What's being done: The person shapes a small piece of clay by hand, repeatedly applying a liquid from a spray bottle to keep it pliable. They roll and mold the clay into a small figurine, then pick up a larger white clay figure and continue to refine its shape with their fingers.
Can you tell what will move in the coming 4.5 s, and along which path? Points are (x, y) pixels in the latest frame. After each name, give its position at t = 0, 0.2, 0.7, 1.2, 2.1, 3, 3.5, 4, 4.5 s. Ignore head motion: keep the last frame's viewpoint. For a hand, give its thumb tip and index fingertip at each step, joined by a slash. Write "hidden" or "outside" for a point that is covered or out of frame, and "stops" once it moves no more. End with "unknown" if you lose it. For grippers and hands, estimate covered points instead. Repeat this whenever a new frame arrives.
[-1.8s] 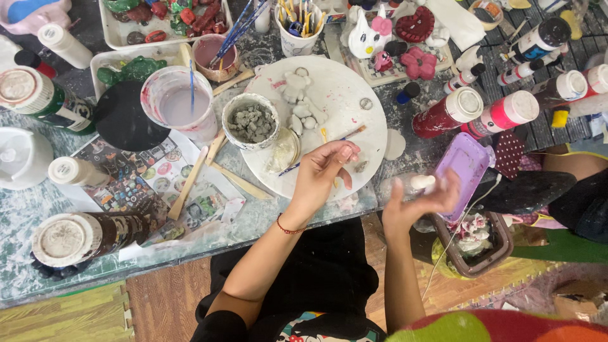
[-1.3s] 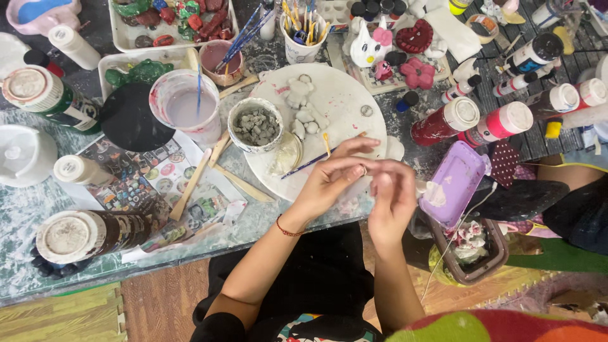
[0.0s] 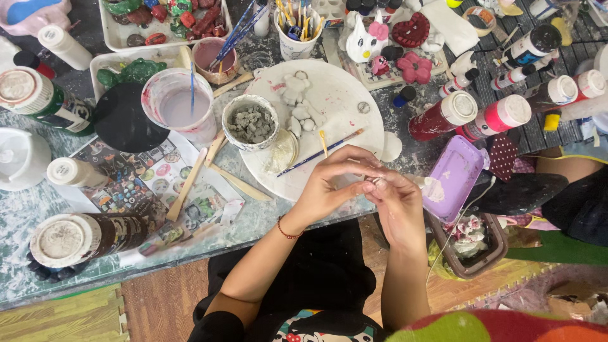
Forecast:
left hand: (372, 191)/(379, 174) (372, 195)/(380, 179) (369, 198)/(371, 186) (376, 200)/(385, 179) (361, 177)/(364, 168) (375, 195)/(383, 174) (371, 188)/(380, 175) (372, 192)/(388, 172) (375, 197)/(377, 183)
right hand: (382, 183)/(376, 178) (383, 185)/(375, 181) (386, 194)/(372, 190) (386, 191)/(381, 185) (376, 195)/(373, 174) (381, 187)/(382, 186) (388, 196)/(376, 182) (385, 184)/(382, 180) (398, 201)/(383, 188)

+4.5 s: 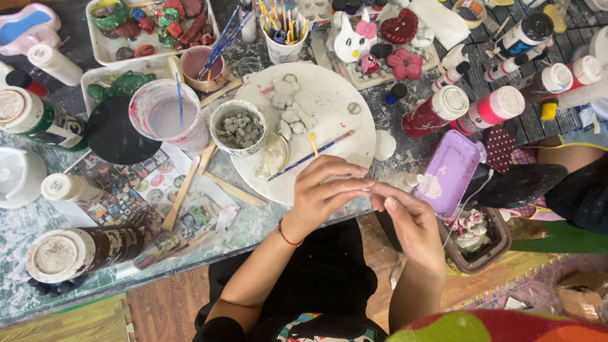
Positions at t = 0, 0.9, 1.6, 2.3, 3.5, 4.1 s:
small clear spray bottle with white nozzle: (398, 181) (390, 203) (388, 201) (403, 178) stops
small piece of gray clay: (367, 188) (354, 154) (357, 153) (346, 162) (360, 171) (370, 181)
left hand: (365, 197)/(366, 182) (345, 162)/(354, 152) (345, 161)/(355, 151) (350, 167)/(346, 158) (355, 175)/(356, 168) (365, 190)/(370, 174)
right hand: (390, 200)/(375, 187) (369, 199)/(392, 179) (371, 194)/(402, 180) (404, 176)/(459, 188) (367, 189)/(401, 196) (362, 184)/(372, 178)

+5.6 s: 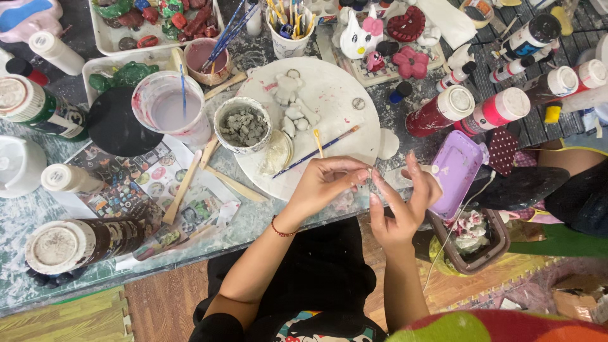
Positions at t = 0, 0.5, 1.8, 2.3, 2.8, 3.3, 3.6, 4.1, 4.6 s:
small piece of gray clay: (370, 172) (371, 178) (371, 181) (370, 177) (370, 179) (370, 181) (388, 175) (374, 176) (372, 170)
left hand: (363, 176)/(369, 172) (364, 180)/(369, 177) (367, 179)/(376, 179) (361, 174)/(370, 176) (366, 181)/(375, 176) (365, 182)/(377, 185) (358, 167)/(381, 172) (369, 182)/(377, 176) (367, 173)/(368, 169)
right hand: (373, 191)/(375, 173) (372, 182)/(378, 175) (366, 185)/(380, 179) (363, 186)/(380, 174) (368, 184)/(374, 178) (366, 186)/(376, 176) (389, 180)/(395, 179) (374, 180)/(382, 174) (372, 177)/(391, 158)

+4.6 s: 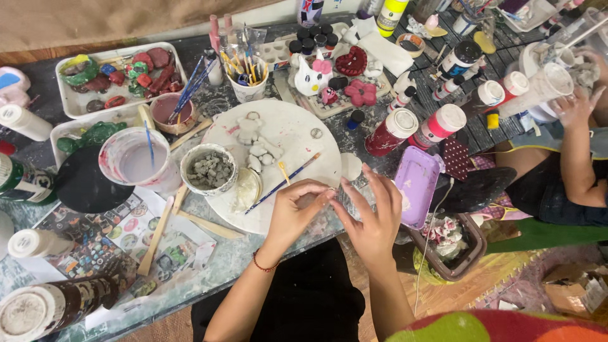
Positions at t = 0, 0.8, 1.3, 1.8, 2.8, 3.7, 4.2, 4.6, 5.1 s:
small piece of gray clay: (333, 193) (334, 192) (329, 191) (334, 193) (340, 178) (332, 184) (332, 180) (331, 196) (326, 197)
left hand: (330, 196)/(331, 192) (331, 200)/(337, 194) (328, 195)/(330, 193) (331, 197)/(337, 198) (320, 186)/(333, 176) (318, 186)/(330, 178) (317, 183)/(331, 172) (329, 204)/(332, 194) (327, 205)/(332, 206)
right hand: (334, 199)/(345, 180) (337, 195)/(339, 189) (328, 198)/(331, 183) (332, 200)/(338, 190) (344, 190)/(346, 184) (341, 190)/(344, 186) (338, 187)/(336, 180) (327, 202)/(332, 193) (322, 210)/(332, 195)

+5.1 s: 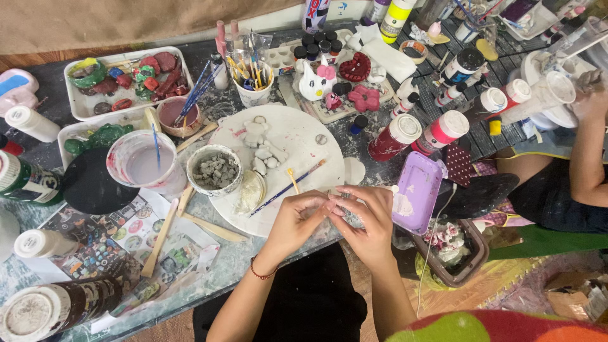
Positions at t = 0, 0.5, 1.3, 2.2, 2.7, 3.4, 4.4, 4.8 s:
small piece of gray clay: (330, 199) (329, 204) (334, 208) (349, 195) (324, 206) hidden hidden hidden
left hand: (331, 208)/(336, 209) (330, 210)/(336, 202) (331, 215)/(336, 206) (329, 202)/(339, 191) (301, 190)/(330, 163) (276, 181)/(307, 154) (272, 178)/(312, 154) (278, 179)/(324, 161)
right hand: (326, 212)/(336, 198) (329, 211)/(333, 199) (330, 213)/(338, 204) (355, 198)/(359, 198) (328, 207)/(333, 205) (287, 272)/(292, 213) (307, 253)/(305, 202) (318, 260)/(311, 218)

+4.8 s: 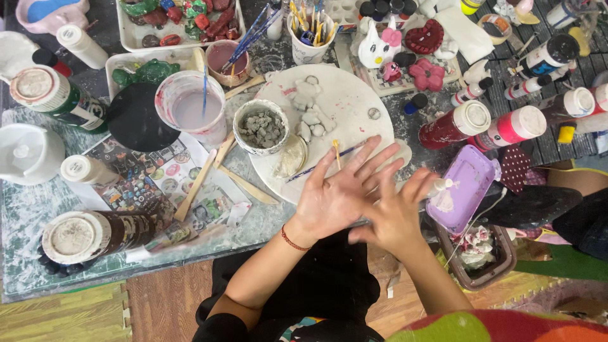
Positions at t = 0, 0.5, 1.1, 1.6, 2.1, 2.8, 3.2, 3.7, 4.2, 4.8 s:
small clear spray bottle with white nozzle: (426, 189) (426, 189) (426, 189) (426, 189) (426, 189) (426, 189) (426, 189) (417, 183) (386, 219) (364, 242)
small piece of gray clay: hidden hidden hidden (313, 184) (308, 189) (301, 197) (321, 198) (328, 177) (340, 181) (336, 184)
left hand: (330, 148)/(382, 137) (335, 150)/(388, 145) (333, 148)/(389, 152) (309, 108)/(367, 111) (303, 106)/(365, 107) (290, 116)/(342, 102) (308, 128)/(359, 114) (304, 115)/(337, 82) (316, 119)/(351, 86) (313, 124)/(351, 95)
right hand: (347, 238)/(348, 193) (352, 234)/(348, 191) (349, 236)/(342, 194) (336, 230)/(321, 189) (326, 194)/(321, 162) (311, 200)/(309, 192) (331, 201)/(334, 189) (405, 186)/(455, 179) (367, 223)/(390, 193) (351, 246)/(366, 218)

